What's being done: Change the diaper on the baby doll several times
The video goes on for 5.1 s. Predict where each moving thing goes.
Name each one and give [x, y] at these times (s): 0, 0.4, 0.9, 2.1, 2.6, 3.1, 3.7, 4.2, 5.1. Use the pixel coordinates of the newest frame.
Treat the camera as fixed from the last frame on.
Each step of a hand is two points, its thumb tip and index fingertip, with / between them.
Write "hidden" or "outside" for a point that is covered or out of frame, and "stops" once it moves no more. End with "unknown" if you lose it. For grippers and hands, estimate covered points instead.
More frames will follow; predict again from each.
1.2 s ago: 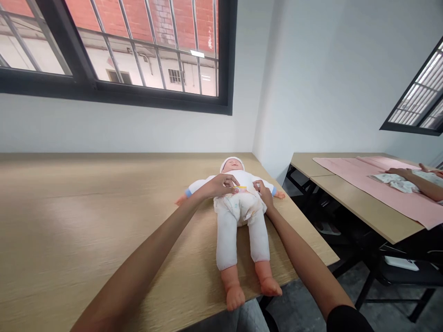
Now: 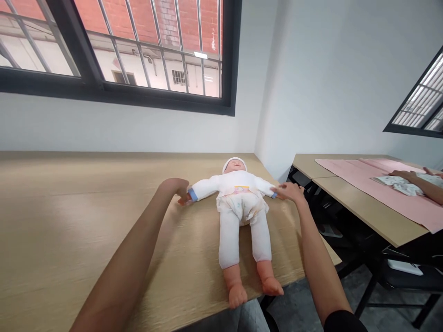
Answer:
baby doll in white outfit: [242, 205] [243, 205] [241, 203] [243, 202] [243, 198] [242, 198] [240, 197] [239, 196] [239, 200]
left hand: [188, 203]/[186, 196] [199, 198]/[200, 192] [208, 195]/[214, 183] [207, 188]/[205, 184] [214, 185]/[210, 176] unknown
right hand: [272, 189]/[278, 190] [268, 195]/[271, 190] [264, 193]/[267, 184] [269, 194]/[267, 192] [264, 191]/[268, 187] [266, 191]/[268, 187] [266, 188]/[265, 187] [265, 191]/[265, 182] [262, 190]/[265, 181]

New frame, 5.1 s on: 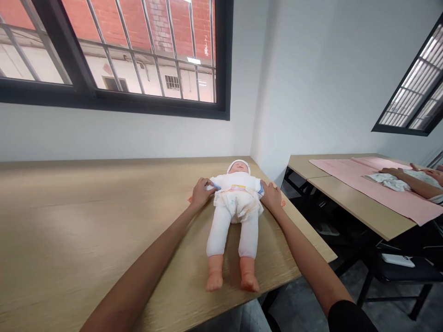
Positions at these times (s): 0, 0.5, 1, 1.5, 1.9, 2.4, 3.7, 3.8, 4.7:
left hand: [215, 188]/[212, 187] [212, 193]/[217, 184] [219, 191]/[218, 187] [218, 190]/[220, 181] [215, 192]/[221, 182] [214, 192]/[223, 184] [216, 193]/[214, 183] [214, 192]/[212, 183] [218, 186]/[217, 188]

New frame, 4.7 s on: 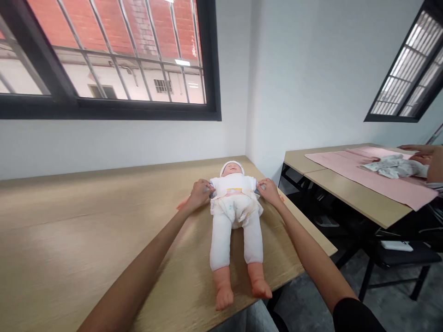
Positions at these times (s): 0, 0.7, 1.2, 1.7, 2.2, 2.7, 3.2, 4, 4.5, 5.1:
left hand: [213, 188]/[212, 191] [212, 187]/[209, 187] [210, 188]/[209, 191] [206, 191]/[200, 196] [207, 187]/[206, 187] [207, 188]/[207, 188] [196, 188]/[195, 188] [178, 190]/[178, 188] [182, 189]/[181, 187] [201, 199]/[198, 190]
right hand: [258, 185]/[257, 186] [260, 184]/[260, 187] [260, 185]/[260, 188] [263, 185]/[265, 191] [263, 184]/[263, 186] [264, 184]/[265, 188] [267, 185]/[269, 192] [279, 181]/[281, 185] [278, 182]/[279, 185] [263, 197]/[263, 187]

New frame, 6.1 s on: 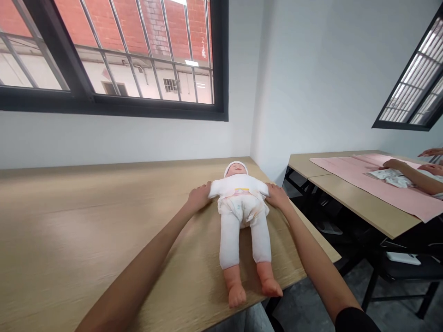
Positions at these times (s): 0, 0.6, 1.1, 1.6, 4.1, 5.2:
left hand: [216, 197]/[213, 187] [202, 201]/[205, 190] [219, 189]/[222, 178] [227, 192]/[225, 186] [230, 197]/[233, 180] [212, 213]/[214, 225]
right hand: [266, 194]/[265, 186] [276, 194]/[273, 189] [255, 190]/[256, 180] [250, 188]/[251, 183] [214, 212]/[197, 193] [206, 243]/[191, 246]

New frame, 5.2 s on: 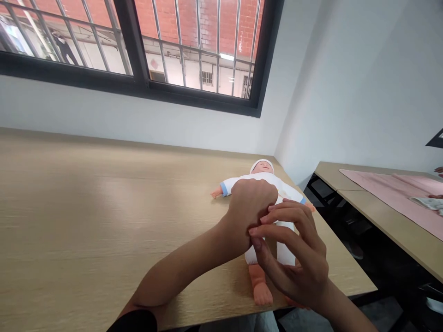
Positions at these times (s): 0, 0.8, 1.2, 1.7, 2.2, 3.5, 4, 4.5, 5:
left hand: [257, 207]/[260, 219] [256, 207]/[259, 222] [256, 205]/[259, 219] [259, 209]/[262, 221] [261, 208]/[263, 221] [322, 231]/[311, 224] [323, 246]/[312, 238] [325, 237]/[325, 231] [322, 234]/[318, 232]
right hand: [263, 236]/[254, 236] [264, 242]/[255, 245] [263, 251]/[247, 245] [260, 263]/[242, 251] [256, 265]/[239, 261] [302, 313]/[278, 287] [293, 305]/[282, 295] outside/[299, 286] [346, 329]/[302, 308]

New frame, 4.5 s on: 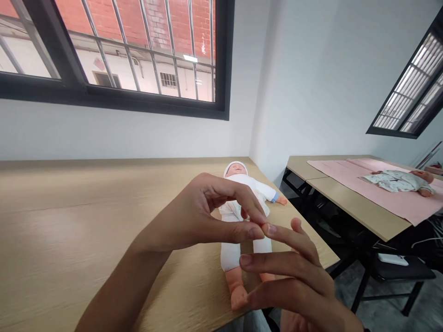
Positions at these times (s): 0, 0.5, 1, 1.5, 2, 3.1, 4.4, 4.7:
left hand: [262, 235]/[263, 229] [261, 233]/[255, 232] [262, 236]/[256, 238] [264, 229]/[266, 228] [262, 233]/[263, 232] [274, 222]/[269, 225] [237, 193]/[236, 194] [233, 193]/[235, 193]
right hand: outside/[249, 288] [267, 322]/[248, 310] [248, 314]/[255, 314] [275, 331]/[264, 300] outside/[263, 310] [290, 252]/[286, 252] [280, 238]/[278, 241] [280, 238]/[278, 241]

